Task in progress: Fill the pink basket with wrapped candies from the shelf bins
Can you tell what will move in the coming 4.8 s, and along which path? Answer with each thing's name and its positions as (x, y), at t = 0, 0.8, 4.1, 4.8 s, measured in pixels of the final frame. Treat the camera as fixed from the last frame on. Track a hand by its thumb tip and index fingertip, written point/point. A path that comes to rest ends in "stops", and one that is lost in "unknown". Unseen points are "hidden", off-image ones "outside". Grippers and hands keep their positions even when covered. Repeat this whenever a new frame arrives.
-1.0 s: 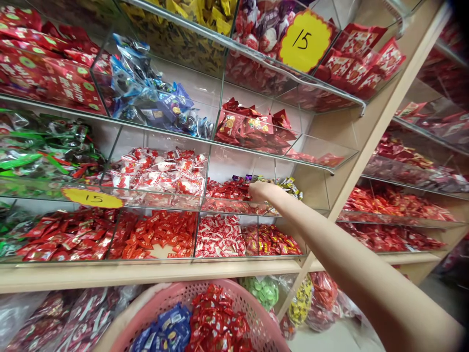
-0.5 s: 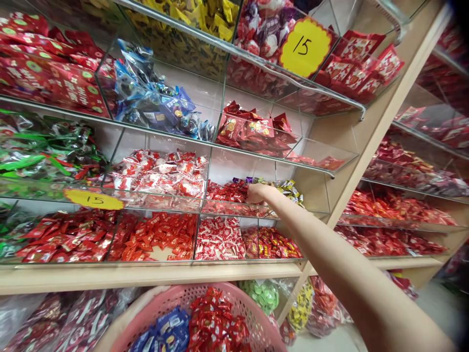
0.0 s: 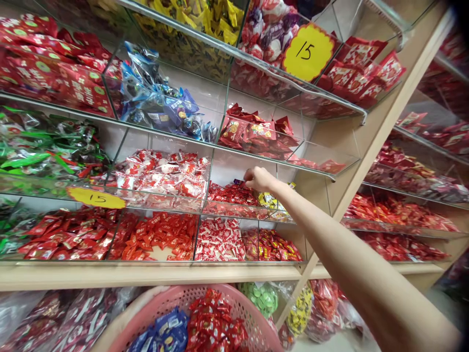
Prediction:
pink plastic basket: (196, 330) (195, 325) hidden outside
right hand: (247, 186)/(245, 184) (246, 197)/(239, 191) (243, 203)/(244, 196) (234, 329)/(230, 311)

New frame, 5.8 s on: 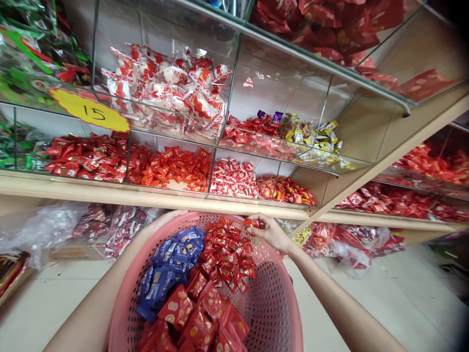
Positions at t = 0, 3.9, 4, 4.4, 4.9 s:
pink plastic basket: (207, 293) (210, 239) (210, 239) (209, 237) hidden
handful of small red wrapped candies: (253, 225) (259, 131) (259, 132) (261, 134) hidden
right hand: (249, 230)/(247, 222) (260, 133)/(270, 130) (258, 135)/(268, 130) (259, 137)/(267, 130) (270, 127)/(278, 127)

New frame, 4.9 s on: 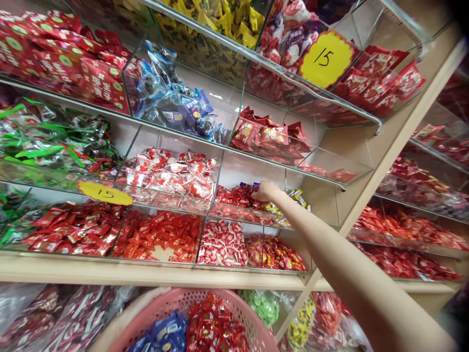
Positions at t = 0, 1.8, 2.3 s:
right hand: (253, 197)/(260, 196) (256, 213)/(259, 210) (255, 202)/(256, 199)

